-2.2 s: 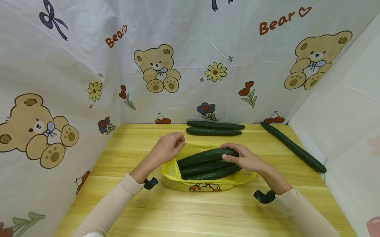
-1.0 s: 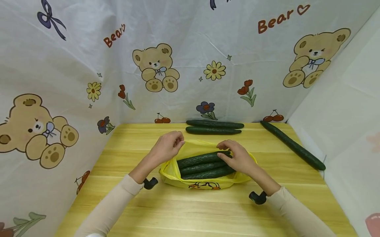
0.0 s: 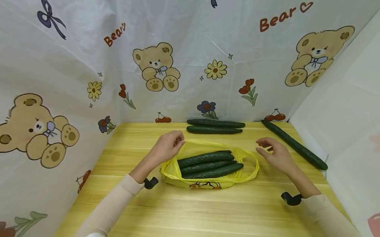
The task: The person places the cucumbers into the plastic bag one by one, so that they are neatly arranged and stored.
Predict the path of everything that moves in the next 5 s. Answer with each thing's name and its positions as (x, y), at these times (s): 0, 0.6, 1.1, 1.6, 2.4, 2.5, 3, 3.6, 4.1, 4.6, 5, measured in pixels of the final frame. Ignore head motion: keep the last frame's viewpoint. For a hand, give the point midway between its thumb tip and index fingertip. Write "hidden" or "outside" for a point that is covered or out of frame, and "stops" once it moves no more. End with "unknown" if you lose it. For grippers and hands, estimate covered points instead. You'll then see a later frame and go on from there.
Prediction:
long dark green cucumber: (294, 144) (294, 144) (295, 144) (294, 144) (293, 141) (293, 141) (292, 138) (287, 140) (279, 144) (259, 152) (242, 158)
right hand: (260, 146) (289, 146) (307, 149) (309, 153) (309, 150) (309, 150) (309, 150) (308, 151) (302, 154) (284, 158) (265, 159)

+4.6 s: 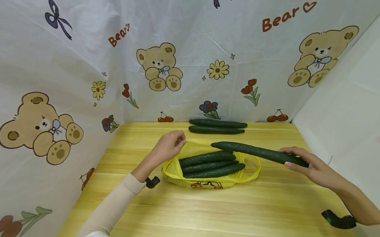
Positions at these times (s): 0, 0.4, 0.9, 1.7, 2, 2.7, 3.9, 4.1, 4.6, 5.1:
long dark green cucumber: (261, 152) (243, 158) (219, 161) (208, 164) (208, 165) (210, 167) stops
right hand: (286, 158) (267, 159) (239, 159) (220, 162) (221, 161) (227, 157) (239, 131) (239, 130) (237, 131) (233, 132)

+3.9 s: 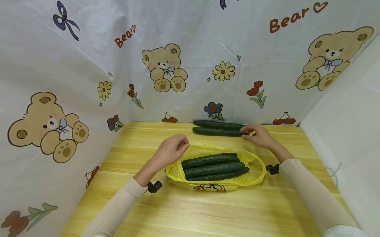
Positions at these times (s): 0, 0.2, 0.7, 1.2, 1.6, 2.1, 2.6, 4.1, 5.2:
dark green cucumber: (220, 132) (220, 132) (220, 131) (219, 132) (219, 132) (218, 132) (224, 130) (239, 140) (210, 158)
right hand: (244, 134) (244, 132) (242, 133) (238, 134) (238, 134) (236, 133) (242, 130) (266, 139) (227, 154)

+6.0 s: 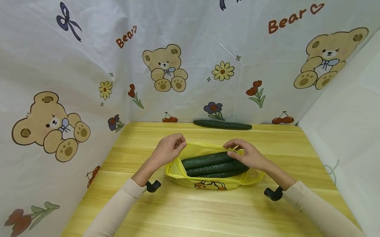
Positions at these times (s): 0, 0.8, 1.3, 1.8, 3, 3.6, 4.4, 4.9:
dark green cucumber: (223, 124) (223, 124) (223, 124) (223, 124) (225, 123) (236, 122) (245, 128) (240, 141)
right hand: (229, 150) (237, 133) (240, 124) (243, 126) (244, 126) (259, 126) (274, 133) (271, 144)

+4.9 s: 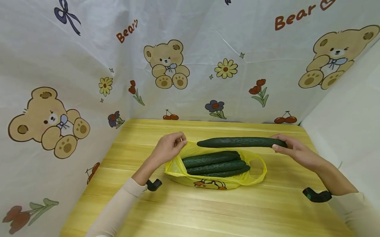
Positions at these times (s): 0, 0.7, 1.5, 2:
dark green cucumber: (242, 142) (220, 155) (213, 166) (217, 170)
right hand: (274, 144) (247, 153) (247, 169) (238, 166)

